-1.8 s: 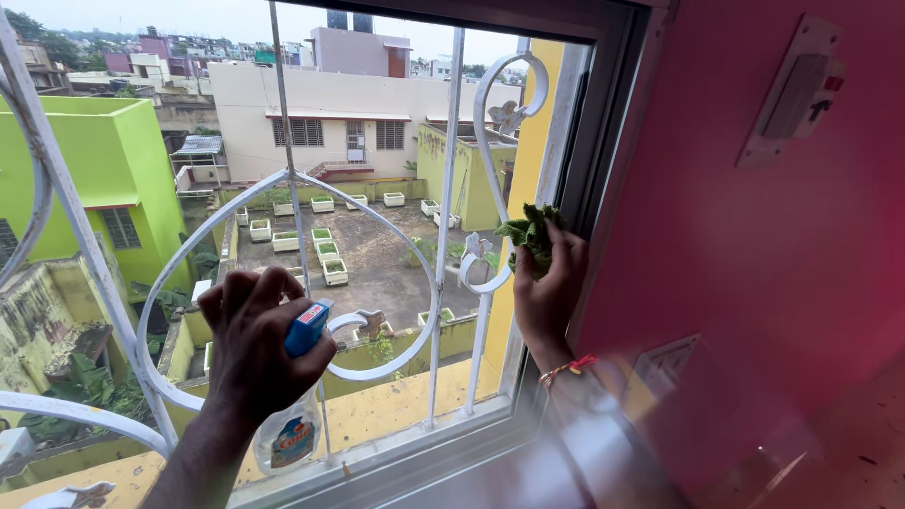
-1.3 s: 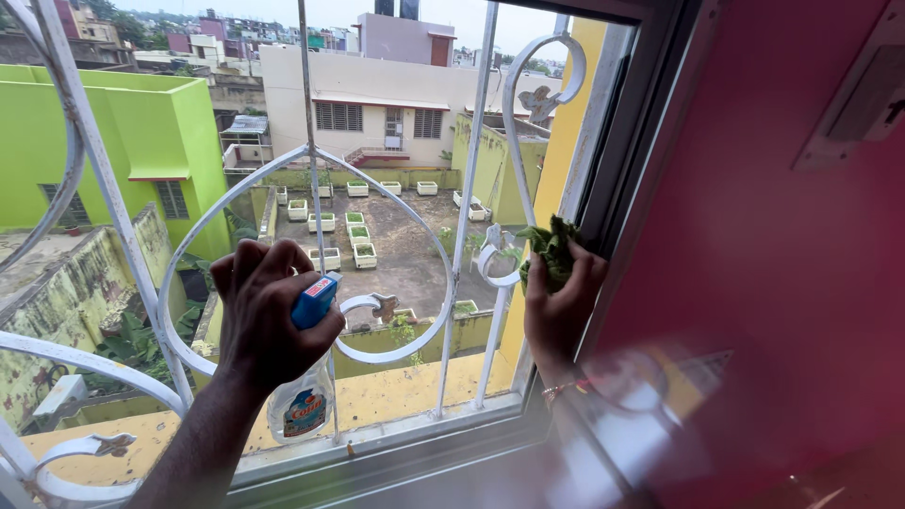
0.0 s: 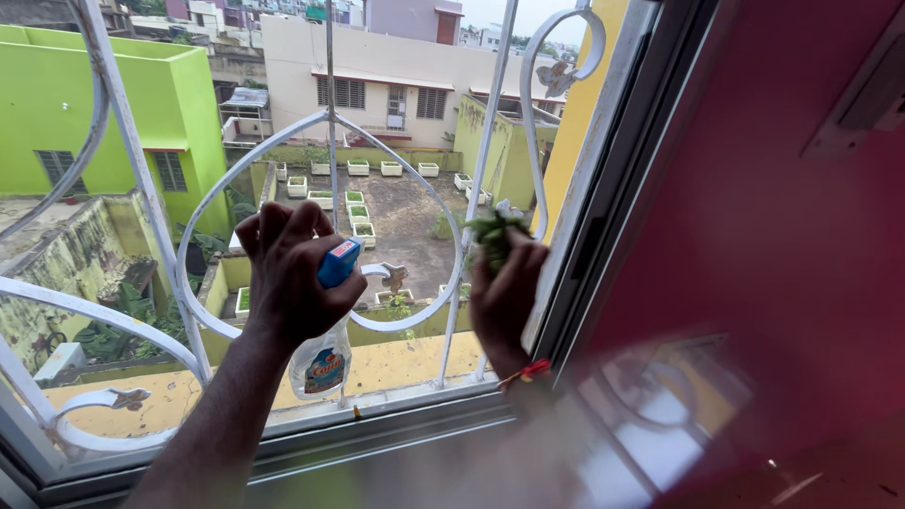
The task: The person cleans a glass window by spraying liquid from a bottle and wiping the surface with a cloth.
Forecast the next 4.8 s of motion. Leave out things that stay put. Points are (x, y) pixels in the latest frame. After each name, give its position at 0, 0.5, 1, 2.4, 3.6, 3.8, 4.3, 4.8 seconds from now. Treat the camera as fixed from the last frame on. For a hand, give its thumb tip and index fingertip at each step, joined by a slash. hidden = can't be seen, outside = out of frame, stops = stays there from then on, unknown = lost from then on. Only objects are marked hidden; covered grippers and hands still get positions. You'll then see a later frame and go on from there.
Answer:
green cloth: (495, 238) (551, 265) (513, 236) (504, 204) (523, 203) (574, 177) (571, 192) (500, 183)
left hand: (355, 277)/(344, 263) (373, 280)/(359, 265) (370, 283)/(355, 273) (362, 287)/(348, 271) (355, 285)/(344, 270) (357, 286)/(344, 272) (366, 284)/(354, 267) (365, 282)/(353, 264)
right hand: (479, 252)/(505, 235) (531, 268)/(556, 259) (491, 250)/(512, 230) (498, 220)/(515, 194) (518, 219)/(532, 182) (552, 189)/(596, 159) (544, 196)/(584, 171) (500, 200)/(514, 160)

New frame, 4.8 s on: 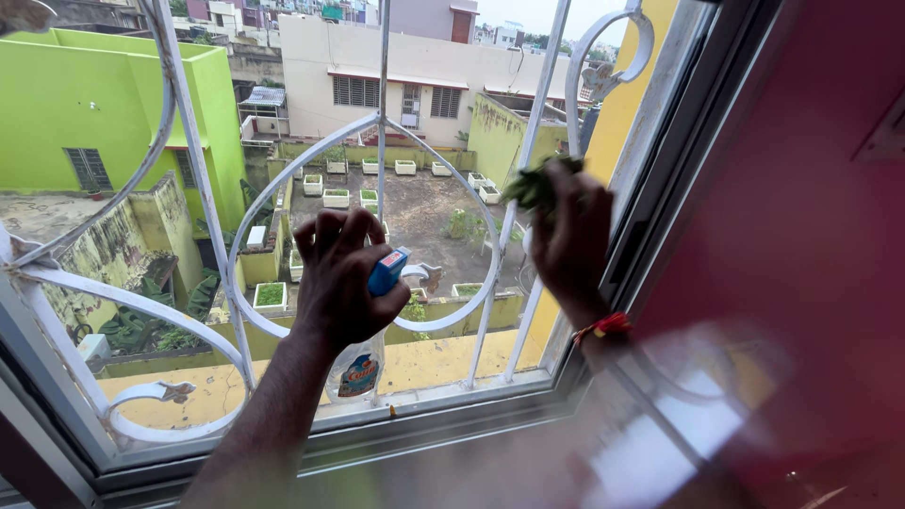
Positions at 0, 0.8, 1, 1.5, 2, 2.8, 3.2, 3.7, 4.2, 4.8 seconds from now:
clear spray bottle with blue nozzle: (365, 336) (356, 334) (358, 335) (360, 331) (363, 333) (362, 333) (380, 327) (424, 249) (420, 254) (420, 259)
green cloth: (540, 187) (591, 128) (434, 280) (600, 207) (657, 121) (629, 193) (617, 201) (623, 199) (642, 153) (685, 68)
left hand: (400, 287)/(387, 268) (395, 289)/(381, 270) (394, 288)/(382, 269) (395, 285)/(383, 268) (399, 288)/(386, 268) (400, 289)/(389, 267) (411, 269)/(400, 253) (471, 190)/(460, 181) (472, 191)/(454, 190) (475, 195)/(456, 192)
right hand: (539, 205)/(556, 164) (578, 159)/(589, 128) (456, 275)/(446, 254) (585, 211)/(612, 202) (644, 154)/(671, 111) (617, 210)/(657, 172) (598, 219)/(642, 180) (620, 201)/(647, 169) (628, 171)/(663, 138) (671, 93)/(707, 53)

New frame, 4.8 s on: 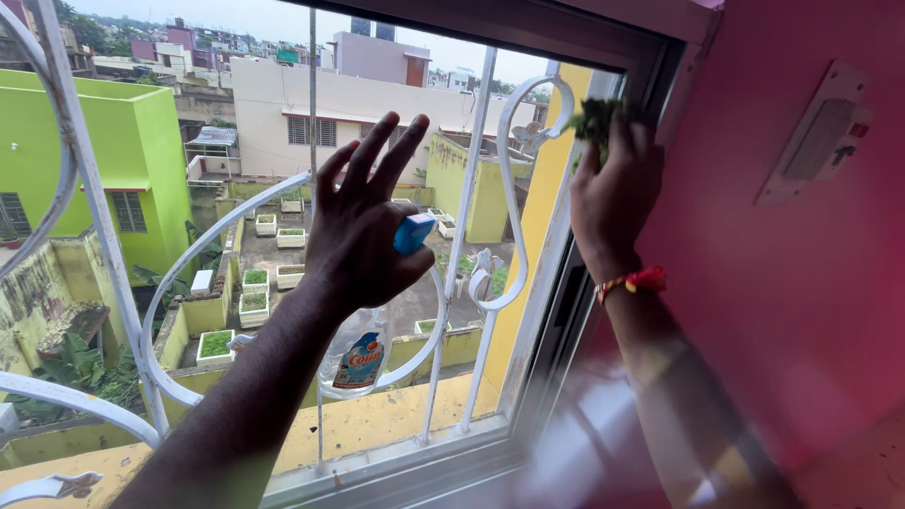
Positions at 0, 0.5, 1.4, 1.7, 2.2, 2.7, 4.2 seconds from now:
clear spray bottle with blue nozzle: (366, 314) (360, 313) (368, 314) (368, 313) (363, 338) (291, 483) (241, 504)
green cloth: (600, 124) (543, 292) (588, 216) (556, 238) (486, 283) (403, 420) (341, 400)
left hand: (418, 247)/(399, 246) (412, 247)/(394, 247) (413, 250)/(393, 248) (415, 248)/(396, 248) (405, 278)/(394, 269) (328, 434)/(318, 420) (274, 467)/(267, 442)
right hand: (590, 145)/(616, 112) (537, 305)/(562, 279) (578, 238)/(597, 212) (551, 247)/(566, 222) (472, 303)/(498, 276) (419, 426)/(399, 413) (364, 409)/(363, 387)

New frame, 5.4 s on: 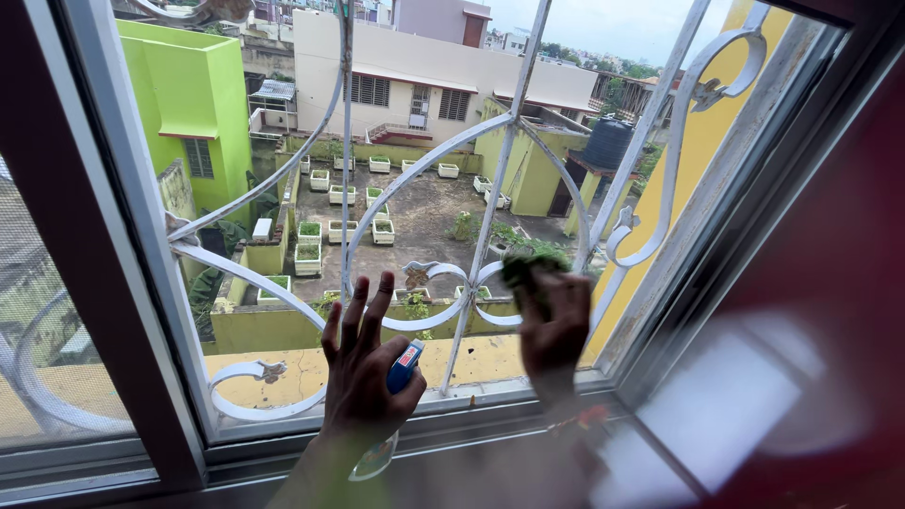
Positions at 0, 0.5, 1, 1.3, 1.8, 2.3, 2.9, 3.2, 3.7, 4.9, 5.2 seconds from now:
clear spray bottle with blue nozzle: (385, 416) (382, 414) (382, 413) (384, 414) (379, 422) (380, 422) (386, 422) (388, 422) (414, 416) (445, 404) (444, 404)
green cloth: (532, 274) (611, 290) (589, 327) (501, 338) (552, 281) (626, 303) (534, 305) (607, 301) (588, 313) (569, 326) (551, 314)
left hand: (411, 376)/(409, 357) (408, 377)/(404, 359) (409, 375)/(403, 357) (408, 374)/(404, 353) (407, 380)/(400, 367) (407, 382)/(402, 367) (411, 378)/(407, 361) (412, 380)/(406, 362) (433, 385)/(421, 368) (460, 361)/(446, 357) (459, 359)/(448, 355)
right hand: (526, 300)/(537, 286) (604, 293)/(617, 285) (590, 327)/(598, 314) (511, 342)/(517, 327) (538, 294)/(552, 282) (596, 303)/(616, 292) (533, 313)/(546, 294) (585, 308)/(618, 297) (579, 328)/(589, 307) (556, 338)/(582, 316) (541, 335)/(568, 310)

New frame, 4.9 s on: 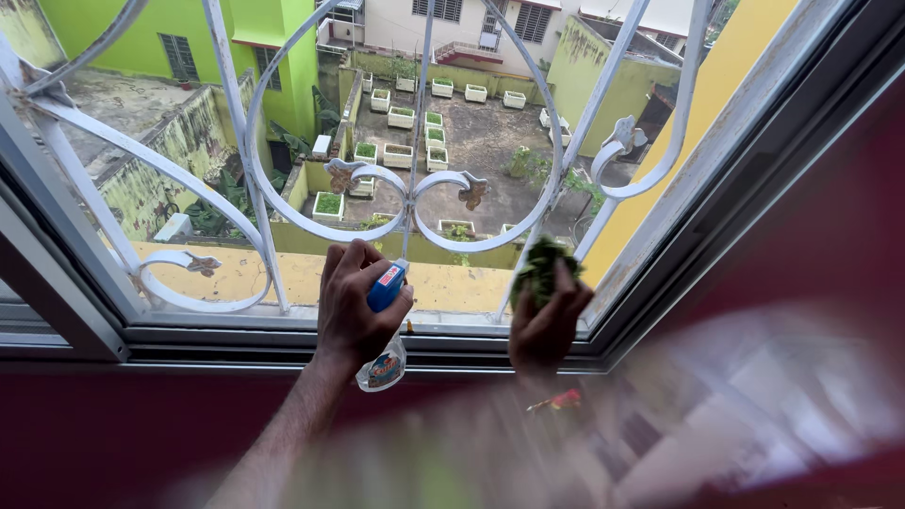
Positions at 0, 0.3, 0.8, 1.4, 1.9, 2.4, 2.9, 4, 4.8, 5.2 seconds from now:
clear spray bottle with blue nozzle: (383, 331) (383, 331) (372, 337) (377, 332) (371, 337) (384, 328) (388, 332) (236, 366) (213, 373) (215, 367)
green cloth: (544, 271) (524, 254) (495, 266) (529, 206) (632, 212) (583, 277) (524, 283) (481, 305) (455, 308) (423, 288)
left hand: (406, 290)/(394, 284) (406, 288)/(397, 282) (397, 292)/(388, 287) (401, 291)/(392, 286) (396, 292)/(386, 288) (407, 284)/(399, 281) (412, 289)/(402, 285) (263, 311)/(259, 312) (249, 319)/(239, 321) (245, 314)/(242, 309)
right hand: (529, 283)/(561, 262) (508, 276)/(544, 252) (471, 283)/(505, 258) (503, 233)/(541, 198) (609, 205)/(657, 192) (563, 283)/(598, 265) (515, 298)/(534, 276) (464, 317)/(490, 309) (437, 327)/(462, 314) (410, 294)/(439, 275)

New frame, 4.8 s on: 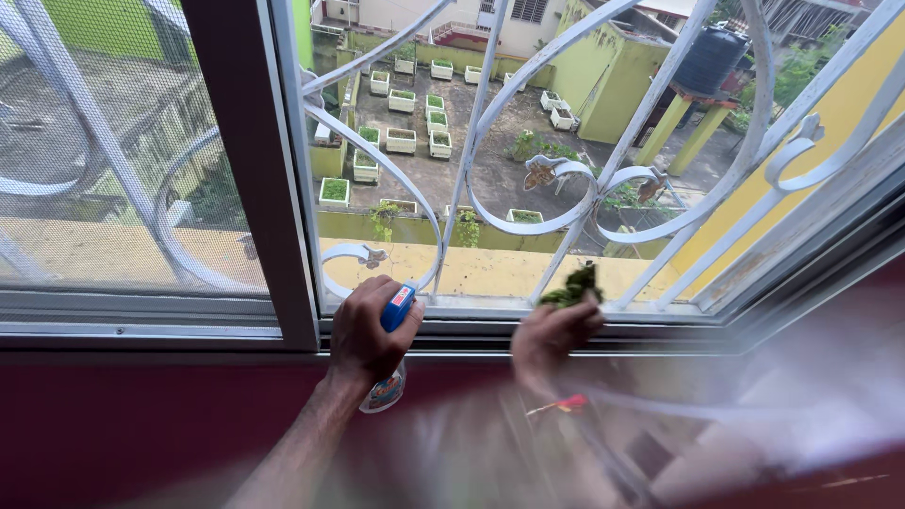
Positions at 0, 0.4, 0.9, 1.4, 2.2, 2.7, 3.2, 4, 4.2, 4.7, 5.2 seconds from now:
clear spray bottle with blue nozzle: (387, 352) (392, 346) (344, 324) (329, 341) (325, 351) (304, 384) (303, 385) (306, 375) (314, 360) (318, 350) (324, 358)
green cloth: (574, 290) (568, 270) (436, 266) (392, 279) (381, 315) (537, 232) (540, 194) (378, 179) (355, 301) (421, 202) (385, 174)
left hand: (417, 302)/(401, 304) (418, 296)/(406, 293) (370, 287)/(359, 273) (347, 301)/(335, 290) (342, 309)/(334, 297) (323, 341)/(312, 332) (322, 346)/(310, 340) (323, 332)/(308, 330) (330, 319)/(315, 317) (334, 308)/(321, 304) (337, 318)/(328, 304)
right hand: (554, 308)/(584, 295) (553, 276)/(585, 258) (441, 294)/(440, 258) (402, 299)/(383, 275) (387, 354)/(372, 325) (521, 245)/(531, 217) (520, 202)/(535, 169) (377, 229)/(363, 184) (361, 324)/(343, 298) (413, 236)/(409, 211) (388, 221)/(371, 180)

